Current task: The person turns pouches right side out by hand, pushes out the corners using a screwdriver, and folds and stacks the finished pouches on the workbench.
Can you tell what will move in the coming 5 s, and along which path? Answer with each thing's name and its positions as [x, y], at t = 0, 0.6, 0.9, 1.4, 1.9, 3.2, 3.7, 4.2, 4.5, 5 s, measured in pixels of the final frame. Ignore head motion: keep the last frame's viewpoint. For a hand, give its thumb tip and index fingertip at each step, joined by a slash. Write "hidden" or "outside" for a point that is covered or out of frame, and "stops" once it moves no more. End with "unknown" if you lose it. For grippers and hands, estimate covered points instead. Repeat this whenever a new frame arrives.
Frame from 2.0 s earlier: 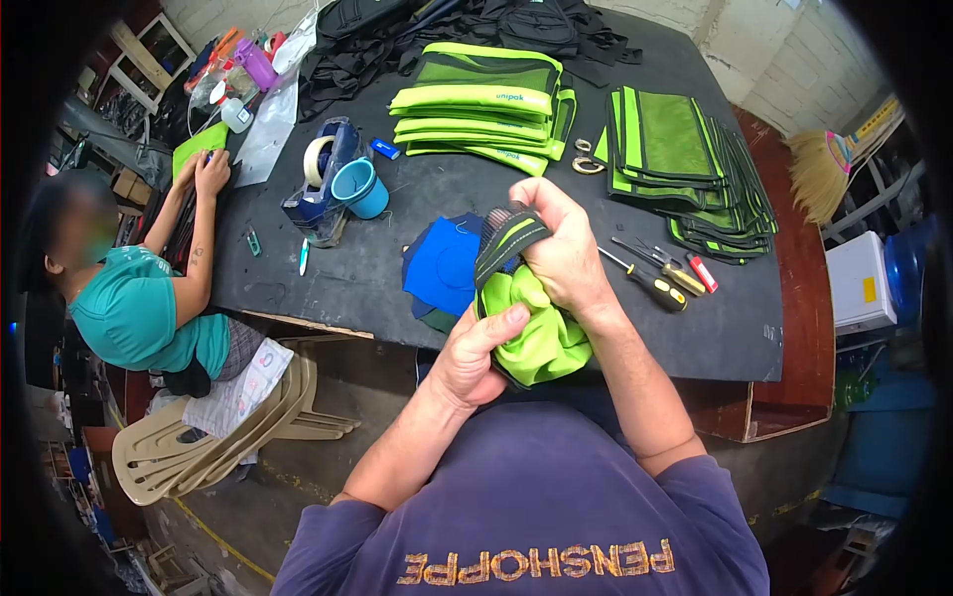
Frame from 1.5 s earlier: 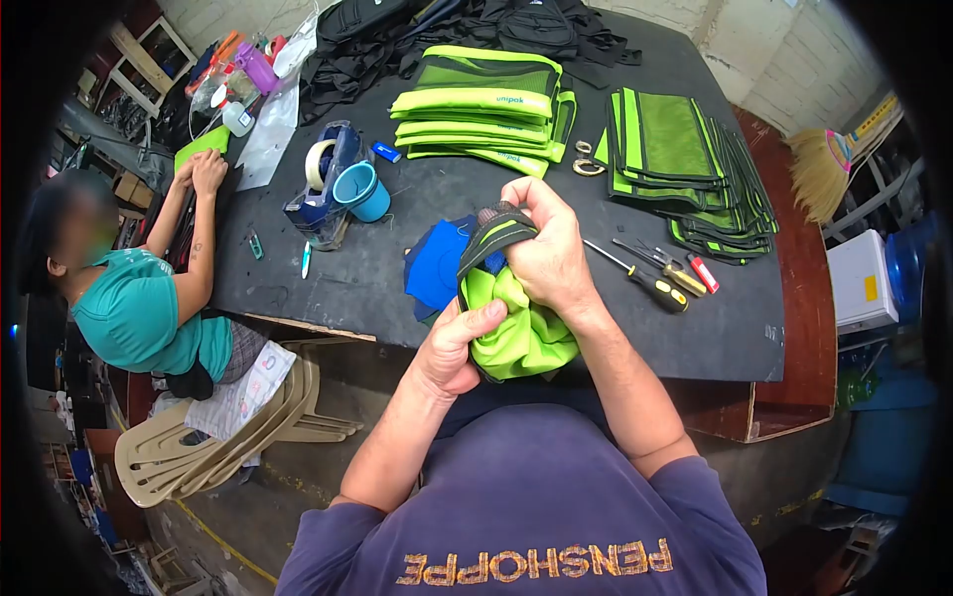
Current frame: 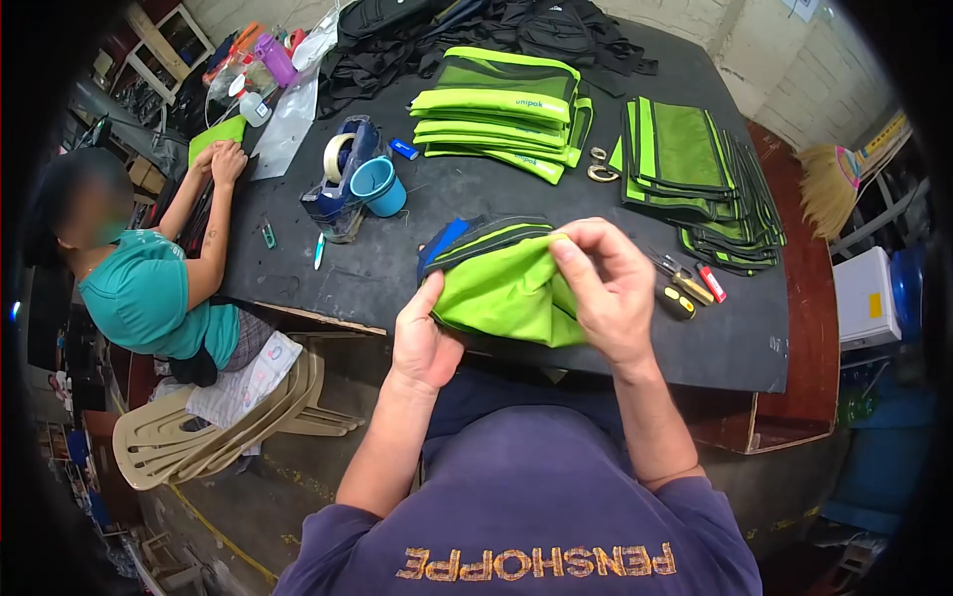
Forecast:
lime green mesh zipper pouch: [506, 286] [466, 300] [462, 293] [474, 316] [518, 303] [521, 310] [510, 299] [565, 307] [486, 252] [511, 251]
black and yellow screwdriver: [673, 299] [673, 299] [673, 299] [673, 299] [673, 299] [673, 299] [673, 299] [673, 299] [662, 289] [655, 307]
left hand: [429, 265]/[471, 249] [393, 234]/[391, 237] [339, 232]/[347, 232] [466, 214]/[451, 226] [469, 218]/[465, 238] [485, 271]/[445, 277] [402, 277]/[391, 244] [526, 225]/[519, 180] [425, 181]/[440, 171] [435, 147]/[477, 142]
right hand: [558, 248]/[561, 238] [589, 300]/[576, 279] [598, 284]/[600, 276] [552, 295]/[550, 265] [606, 292]/[653, 304] [601, 243]/[596, 246] [579, 234]/[564, 242] [580, 255]/[566, 240] [688, 289]/[698, 284] [649, 331]/[667, 307]

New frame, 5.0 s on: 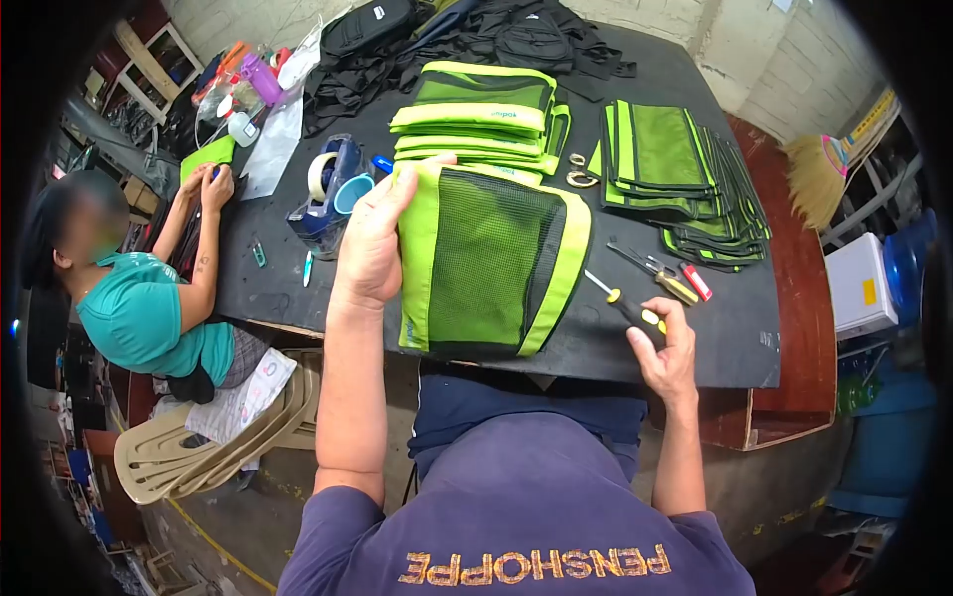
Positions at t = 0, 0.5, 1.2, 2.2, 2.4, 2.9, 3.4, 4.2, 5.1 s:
lime green mesh zipper pouch: [484, 262] [550, 312] [553, 316] [553, 333] [559, 331] [556, 335] [511, 247] [533, 334] [540, 330]
black and yellow screwdriver: [630, 310] [585, 299] [587, 323] [573, 339] [541, 349] [537, 351] [577, 292] hidden hidden
left hand: [405, 165]/[447, 158] [481, 212]/[521, 197] [492, 232]/[537, 224] [491, 250]/[542, 246] [460, 227]/[526, 217] [469, 223]/[524, 225] [444, 258]/[428, 192] [488, 245]/[527, 234] [478, 250]/[513, 211]
right hand: [631, 333]/[648, 308] [579, 332]/[604, 299] [583, 338]/[598, 308] [557, 370]/[569, 330] [525, 384]/[545, 341] [525, 380]/[540, 344] [590, 312]/[596, 282] [587, 308]/[552, 276] [581, 334]/[564, 290]

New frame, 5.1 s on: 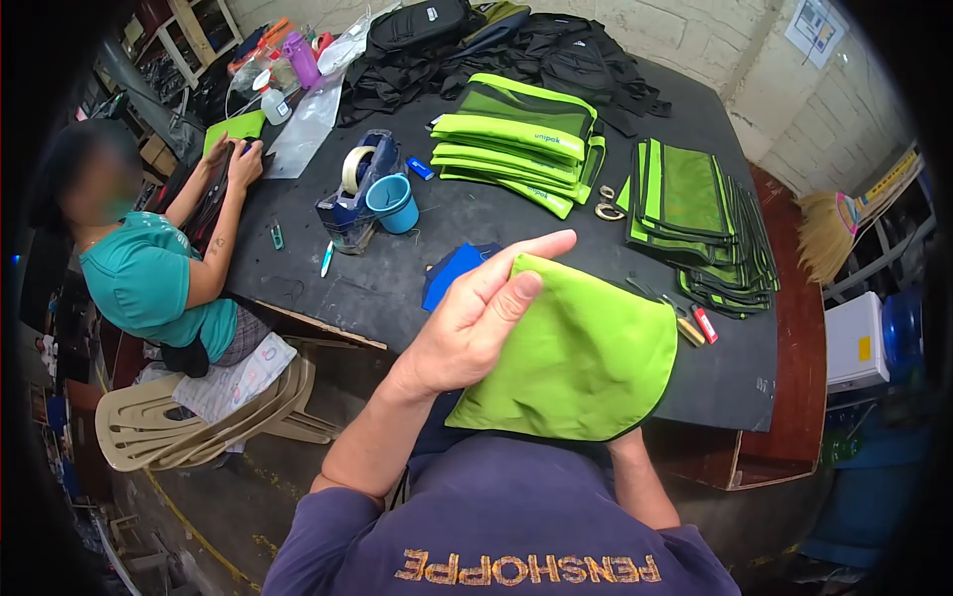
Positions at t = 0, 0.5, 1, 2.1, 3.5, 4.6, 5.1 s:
lime green mesh zipper pouch: [569, 355] [575, 375] [576, 373] [585, 402] [601, 347] [591, 366] [601, 366]
black and yellow screwdriver: hidden hidden hidden hidden [552, 387] [565, 396] [572, 395]
left hand: [537, 273]/[566, 239] [532, 270]/[558, 251] [528, 265]/[565, 254] [551, 325]/[560, 340] [507, 274]/[541, 239] [492, 283]/[552, 268] [474, 285]/[550, 285]
right hand: [602, 362]/[587, 318] [547, 383]/[549, 316] [515, 390]/[532, 315] [558, 397]/[559, 366] [533, 426]/[530, 402] [543, 417]/[559, 386] [546, 414]/[566, 377]

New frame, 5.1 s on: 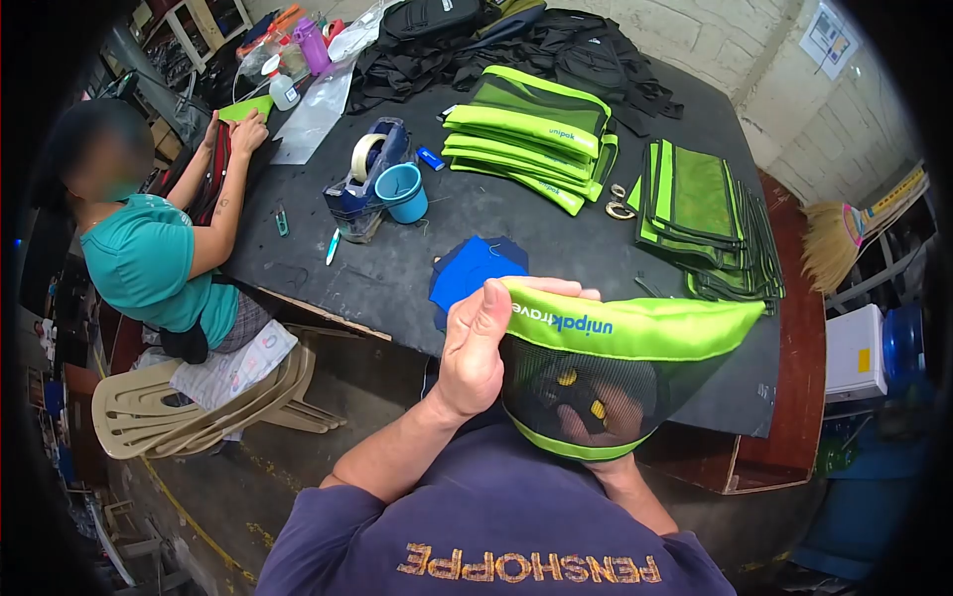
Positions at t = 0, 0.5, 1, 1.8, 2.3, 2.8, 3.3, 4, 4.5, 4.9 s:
lime green mesh zipper pouch: [614, 365] [615, 373] [607, 351] [619, 376] [597, 345] [615, 401] [614, 408] [507, 328] [551, 322] [602, 341]
black and yellow screwdriver: [581, 393] [585, 390] [574, 380] [579, 386] [555, 398] [563, 410] [559, 402] [553, 391] [643, 342] [606, 369]
left hand: [492, 277]/[568, 281] [532, 305]/[550, 314] [513, 279]/[553, 256] [533, 298]/[569, 292] [505, 279]/[551, 251] [517, 298]/[575, 319] [513, 312]/[568, 341] [507, 285]/[529, 241] [367, 300]/[420, 270] [539, 242]/[553, 217]
right hand: [554, 411]/[576, 375] [571, 411]/[585, 368] [549, 400]/[567, 374] [551, 408]/[574, 364] [527, 426]/[538, 394] [545, 435]/[557, 399] [542, 426]/[534, 395] [526, 412]/[539, 379] [601, 374]/[618, 348] [582, 383]/[594, 347]

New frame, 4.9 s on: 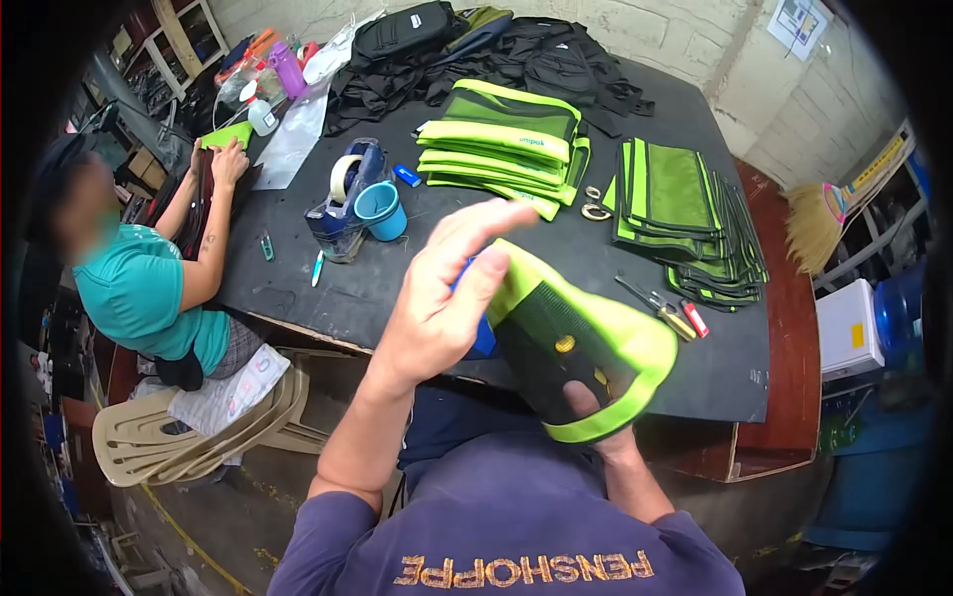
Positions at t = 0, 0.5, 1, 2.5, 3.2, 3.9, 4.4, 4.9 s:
lime green mesh zipper pouch: [578, 340] [564, 379] [484, 286] [532, 308] [531, 306] [528, 378] [474, 323] [499, 330]
black and yellow screwdriver: [581, 365] [599, 377] [638, 318] [651, 304] stops
left hand: [505, 249]/[519, 224] [553, 284]/[568, 288] [417, 215]/[426, 219] [521, 317]/[517, 266] [486, 336]/[486, 297] [582, 250]/[562, 277] [565, 176]/[555, 154] [519, 269]/[474, 293]
right hand: [564, 382]/[574, 347] [573, 388]/[584, 356] [633, 339]/[649, 320] [539, 311]/[551, 268] [593, 326]/[601, 293] [601, 328]/[597, 333] [564, 354]/[554, 337] [537, 334]/[522, 330]

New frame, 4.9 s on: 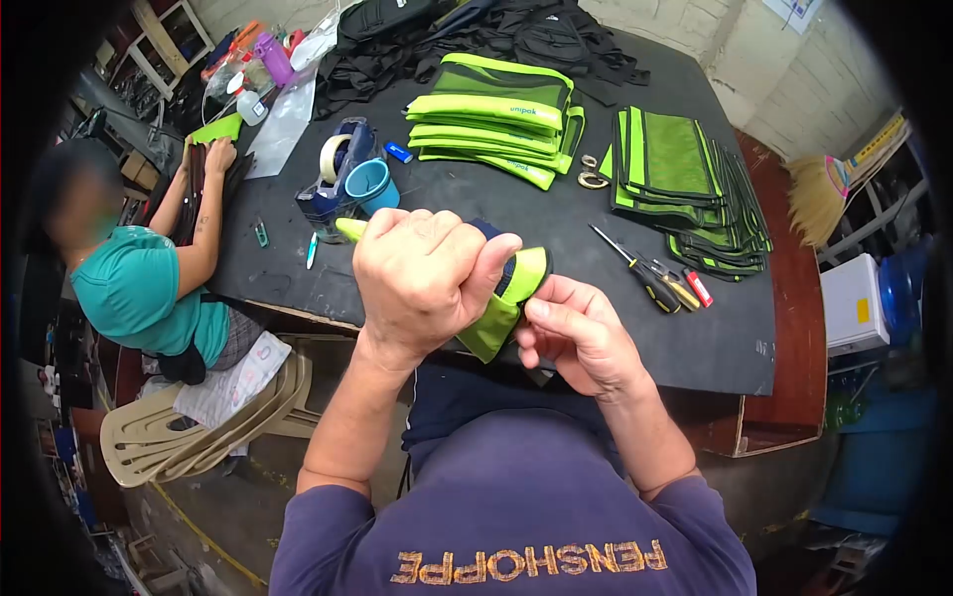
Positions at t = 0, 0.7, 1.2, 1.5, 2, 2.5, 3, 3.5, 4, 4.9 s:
lime green mesh zipper pouch: [491, 298] [497, 321] [507, 298] [493, 296] [469, 252] [430, 19] [494, 90] [492, 109] [498, 86] [498, 86]
inside-out green mesh pouch with black edges: [667, 155] [667, 155] [667, 155] [667, 155] [667, 155] [667, 155] [667, 155] [667, 155] [667, 155] [694, 148]
left hand: [508, 232]/[462, 259] [512, 214]/[459, 255] [550, 223]/[527, 202] [526, 279]/[494, 221] [457, 179]/[440, 177] [511, 300]/[498, 243] [479, 301]/[474, 278] [485, 303]/[477, 278] [473, 299]/[474, 273] [799, 431]/[750, 404]
right hand: [531, 301]/[516, 298] [536, 296]/[501, 270] [550, 276]/[518, 238] [521, 346]/[518, 294] [502, 376]/[516, 303] outside [541, 71]/[547, 60] [442, 129]/[470, 93] [566, 77]/[586, 65] [731, 165]/[740, 157]

